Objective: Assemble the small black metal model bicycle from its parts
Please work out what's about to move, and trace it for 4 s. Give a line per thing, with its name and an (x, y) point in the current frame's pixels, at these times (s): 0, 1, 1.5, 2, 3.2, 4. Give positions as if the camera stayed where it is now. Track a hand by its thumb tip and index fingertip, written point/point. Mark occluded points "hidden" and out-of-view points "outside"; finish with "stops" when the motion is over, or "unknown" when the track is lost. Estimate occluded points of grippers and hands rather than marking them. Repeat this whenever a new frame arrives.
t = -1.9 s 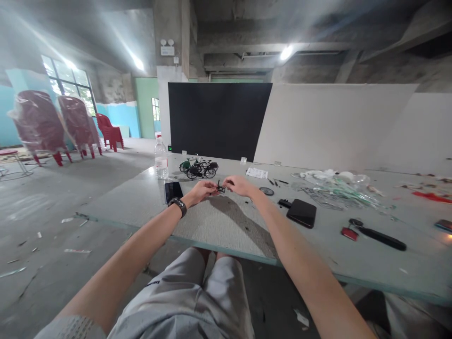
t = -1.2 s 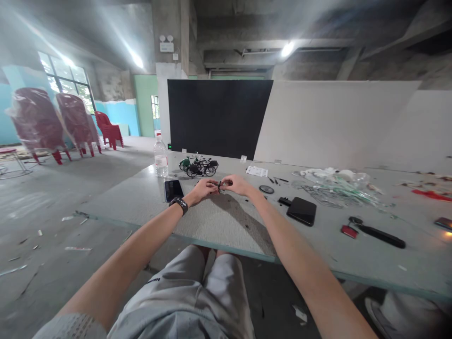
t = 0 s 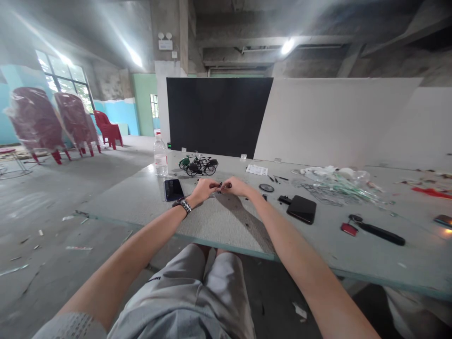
left hand: (222, 190)/(220, 191) (219, 184)/(216, 182) (221, 184)/(216, 181) (221, 185)/(217, 183) (219, 184)/(216, 184) (218, 182)/(215, 181)
right hand: (221, 191)/(221, 194) (217, 183)/(218, 182) stops

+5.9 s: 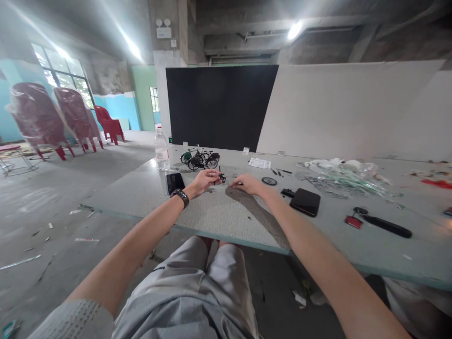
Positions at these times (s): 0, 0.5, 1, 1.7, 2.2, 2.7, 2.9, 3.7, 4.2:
left hand: (221, 175)/(219, 174) (221, 175)/(219, 174) (221, 175)/(219, 174) (223, 179)/(222, 178) (223, 180)/(222, 179) (225, 182)/(223, 181) (224, 183)/(222, 182) (222, 184)/(220, 182) (220, 186)/(220, 183)
right hand: (232, 187)/(228, 190) (232, 187)/(229, 190) (232, 185)/(229, 189) (228, 175)/(223, 176) (229, 176)/(224, 178) (229, 180)/(227, 181) stops

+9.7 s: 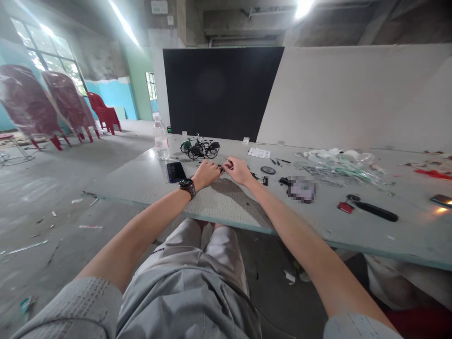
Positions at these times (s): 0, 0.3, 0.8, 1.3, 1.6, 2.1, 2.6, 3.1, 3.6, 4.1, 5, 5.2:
left hand: (221, 173)/(217, 172) (221, 173)/(217, 173) (221, 173)/(217, 172) (218, 172)/(217, 172) (218, 172)/(216, 172) (219, 172)/(216, 172) (221, 171)/(216, 169) (222, 169)/(218, 168) (223, 170)/(221, 169) (220, 163)/(217, 169) stops
right hand: (223, 166)/(232, 167) (224, 166)/(232, 167) (223, 167)/(232, 168) (222, 169)/(231, 169) (222, 169)/(231, 168) (221, 167)/(227, 169) (226, 161)/(231, 166) (223, 161)/(225, 163) stops

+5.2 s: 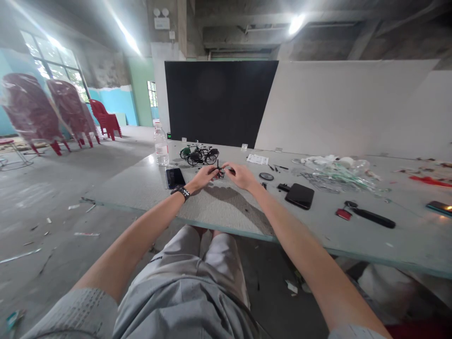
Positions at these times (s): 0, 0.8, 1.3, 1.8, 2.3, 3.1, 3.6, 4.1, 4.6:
small black screwdriver: (229, 169) (228, 171) (230, 170) (235, 163) (240, 162) (237, 167) (235, 168) (231, 168) (232, 169)
left hand: (221, 170)/(221, 173) (221, 173)/(219, 178) (220, 170)/(219, 175) (214, 163)/(214, 160) (210, 172)/(203, 166) (211, 175)/(208, 171) (210, 170)/(212, 169) (215, 173)/(218, 172) (219, 175)/(220, 169)
right hand: (224, 169)/(222, 169) (224, 171)/(223, 174) (224, 168)/(225, 171) (227, 161)/(228, 166) (233, 160)/(235, 166) (231, 166)/(231, 169) (228, 166)/(229, 170) (223, 168)/(225, 172) (223, 167)/(226, 175)

